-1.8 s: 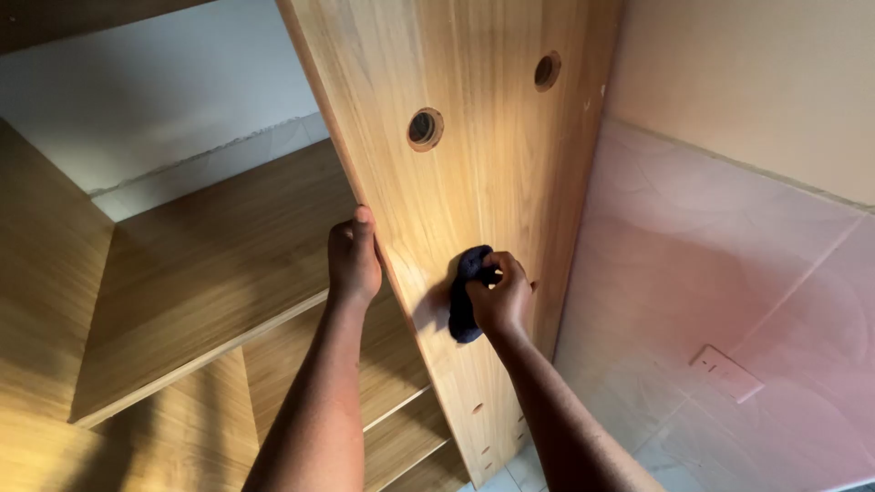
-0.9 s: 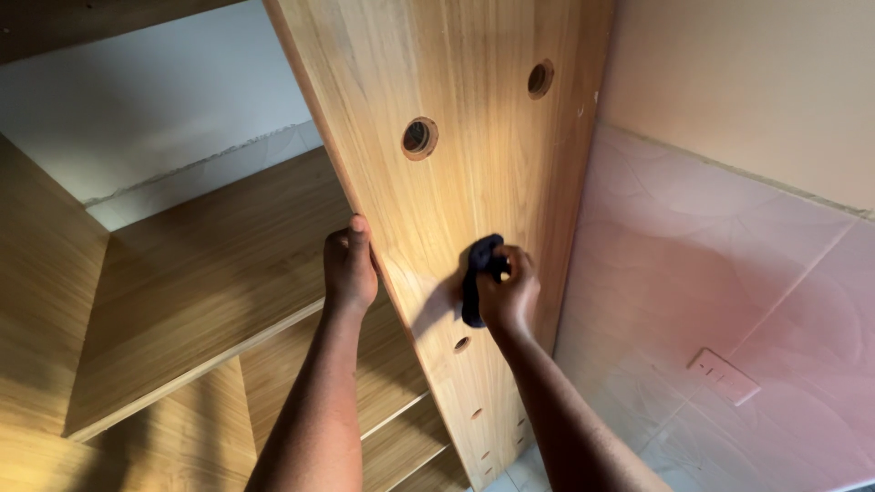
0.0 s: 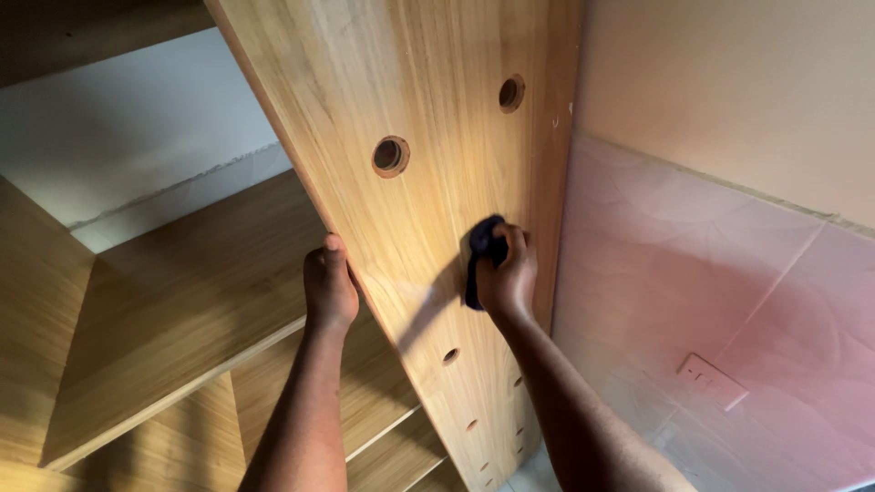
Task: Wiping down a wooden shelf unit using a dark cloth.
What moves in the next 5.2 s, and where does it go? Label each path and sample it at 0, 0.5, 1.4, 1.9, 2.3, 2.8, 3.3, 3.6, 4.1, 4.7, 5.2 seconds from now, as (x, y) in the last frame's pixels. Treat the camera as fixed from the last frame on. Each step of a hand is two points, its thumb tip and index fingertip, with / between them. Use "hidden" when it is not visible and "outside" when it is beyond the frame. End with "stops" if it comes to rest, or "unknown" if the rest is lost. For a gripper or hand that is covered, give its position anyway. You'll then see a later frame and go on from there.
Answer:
dark navy cloth: (481, 258) (493, 252) (500, 243) (506, 237) (519, 232) (521, 234) (555, 175) (543, 213) (491, 259) (418, 300) (387, 337)
left hand: (330, 244)/(360, 244) (329, 243)/(360, 239) (321, 244)/(352, 232) (324, 246)/(349, 229) (325, 250)/(351, 235) (327, 250)/(349, 230) (322, 248)/(340, 224) (321, 249)/(337, 220) (319, 247)/(341, 224) (322, 242)/(353, 237) (327, 233)/(334, 267)
right hand: (490, 259)/(496, 233) (504, 247)/(511, 222) (512, 225)/(528, 208) (515, 219)/(533, 205) (530, 213)/(545, 199) (533, 214)/(545, 202) (555, 184)/(566, 161) (554, 205)/(563, 183) (506, 252)/(515, 233) (431, 295)/(441, 275) (395, 319)/(395, 300)

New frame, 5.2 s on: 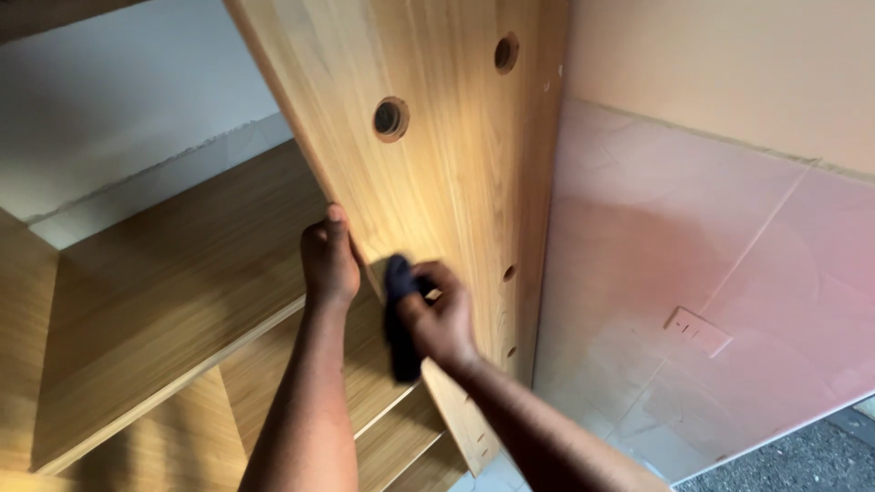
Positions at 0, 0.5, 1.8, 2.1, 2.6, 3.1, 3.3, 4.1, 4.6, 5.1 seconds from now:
dark navy cloth: (402, 317) (393, 303) (414, 319) (414, 318) (426, 317) (441, 301) (441, 279) (450, 276) (459, 281) (461, 275)
left hand: (334, 212)/(338, 250) (333, 210)/(348, 242) (331, 211)/(345, 241) (336, 210)/(353, 242) (332, 213)/(350, 243) (336, 213)/(347, 248) (336, 213)/(349, 245) (336, 212)/(337, 250) (334, 220)/(360, 225) (338, 213)/(341, 248)
right hand: (409, 298)/(408, 279) (401, 301)/(405, 275) (414, 312)/(427, 298) (418, 307)/(426, 288) (431, 307)/(441, 291) (446, 291)/(456, 275) (450, 267)/(461, 249) (459, 269)/(468, 249) (464, 267)/(480, 249) (471, 252)/(489, 244)

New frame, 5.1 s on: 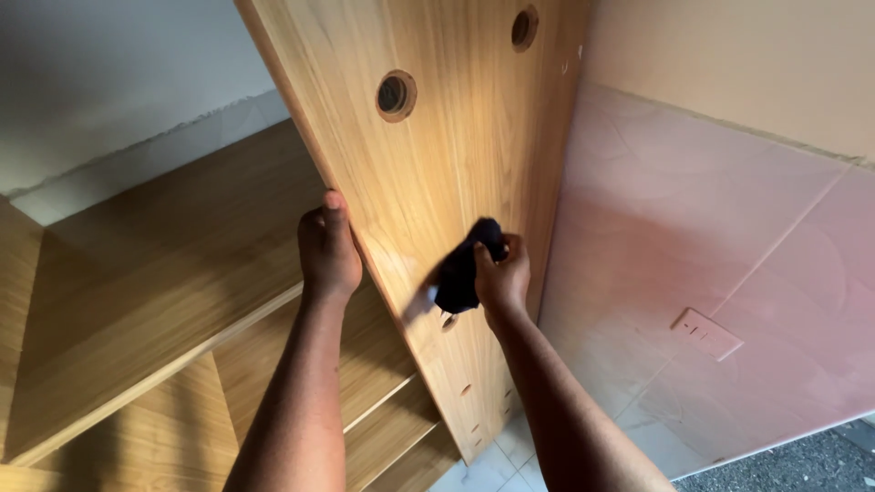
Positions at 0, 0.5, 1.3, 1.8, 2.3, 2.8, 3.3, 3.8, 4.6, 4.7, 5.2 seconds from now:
dark navy cloth: (463, 268) (448, 281) (422, 282) (436, 269) (452, 268) (464, 276) (461, 280) (465, 268) (485, 265) (487, 248) (502, 230)
left hand: (332, 200)/(336, 238) (328, 201)/(348, 234) (327, 197)/(343, 240) (331, 196)/(350, 229) (322, 199)/(350, 225) (306, 197)/(342, 232) (309, 192)/(348, 193) (317, 200)/(332, 186) (284, 203)/(323, 188) (285, 205)/(324, 195) (374, 207)/(365, 232)
right hand: (475, 244)/(493, 236) (460, 262)/(478, 252) (437, 270)/(453, 261) (450, 252)/(468, 242) (467, 247)/(485, 237) (479, 252)/(498, 243) (473, 261)/(492, 248) (476, 251)/(494, 243) (495, 252)/(514, 239) (495, 238)/(512, 229) (505, 225)/(524, 200)

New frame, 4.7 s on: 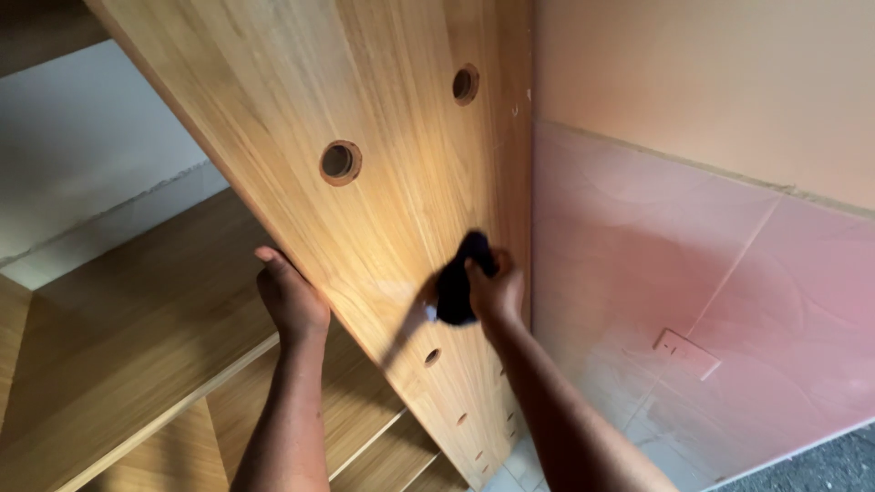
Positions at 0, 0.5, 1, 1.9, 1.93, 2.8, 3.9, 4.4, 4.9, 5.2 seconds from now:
dark navy cloth: (461, 280) (474, 262) (484, 265) (492, 249) (493, 255) (512, 228) (428, 305) (395, 321) (391, 339) (411, 327)
left hand: (256, 256)/(298, 240) (332, 259)/(333, 277) (330, 256)/(323, 265) (327, 249)/(307, 260) (328, 249)/(309, 258) (325, 242)/(319, 250) (343, 239)/(348, 258) (326, 240)/(334, 254) (330, 241)/(335, 239) (316, 251)/(318, 252)
right hand: (467, 271)/(484, 261) (476, 258)/(495, 233) (485, 258)/(501, 240) (495, 240)/(516, 220) (494, 246)/(514, 227) (518, 219)/(534, 201) (437, 299)/(444, 277) (403, 317)/(408, 296) (398, 336)/(405, 317) (415, 327)/(417, 305)

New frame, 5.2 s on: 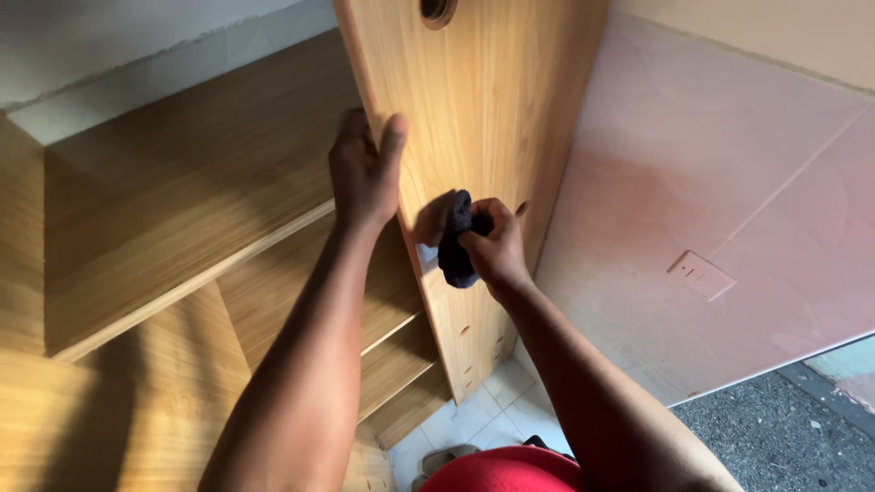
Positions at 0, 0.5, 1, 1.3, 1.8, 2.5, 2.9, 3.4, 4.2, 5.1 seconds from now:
dark navy cloth: (459, 239) (478, 245) (483, 254) (490, 255) (481, 236) (456, 237) (446, 245) (452, 249) (462, 214) (436, 220)
left hand: (400, 122)/(389, 132) (475, 217)/(469, 187) (483, 227)/(469, 218) (480, 228)/(467, 224) (492, 201)/(471, 214) (461, 214)/(444, 203) (452, 219)/(436, 207) (458, 227)/(447, 219) (379, 147)/(354, 141) (395, 123)/(385, 178)
right hand: (464, 239)/(468, 217) (497, 233)/(491, 212) (501, 233)/(506, 206) (504, 233)/(520, 218) (501, 229)/(492, 223) (449, 235)/(473, 223) (448, 238)/(458, 230) (451, 236)/(462, 239) (475, 199)/(477, 196) (431, 226)/(447, 228)

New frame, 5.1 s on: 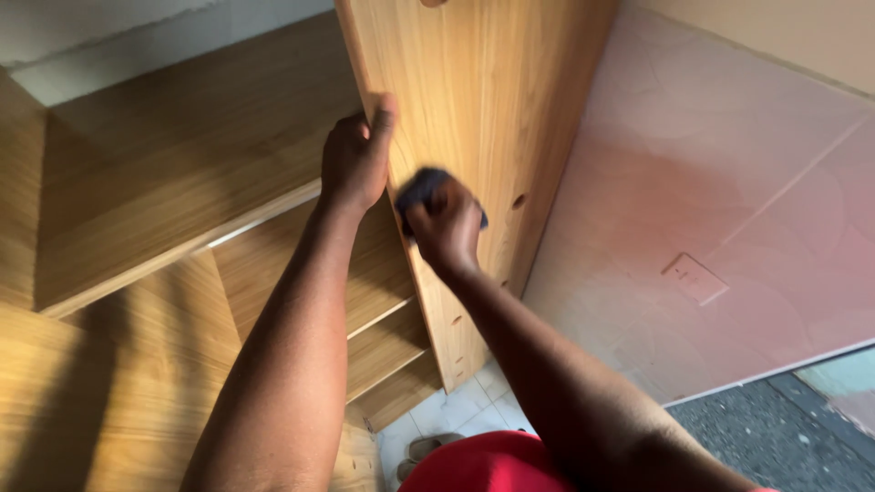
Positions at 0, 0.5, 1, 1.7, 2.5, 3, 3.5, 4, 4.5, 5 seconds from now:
dark navy cloth: (424, 200) (419, 220) (415, 216) (413, 175) (417, 198) (427, 198) (420, 199) (414, 217) (420, 200) (434, 186)
left hand: (383, 96)/(374, 153) (398, 100)/(381, 159) (396, 107)/(371, 168) (388, 102)/(371, 171) (390, 102)/(367, 167) (389, 101)/(370, 164) (387, 100)/(369, 164) (387, 100)/(371, 161) (386, 104)/(375, 161) (381, 103)/(385, 146)
right hand: (418, 205)/(435, 209) (419, 218)/(435, 219) (418, 208)/(431, 210) (421, 167)/(434, 171) (425, 185)/(438, 187) (433, 184)/(447, 187) (425, 189)/(440, 192) (419, 205)/(433, 208) (428, 191)/(442, 193) (442, 176)/(454, 176)

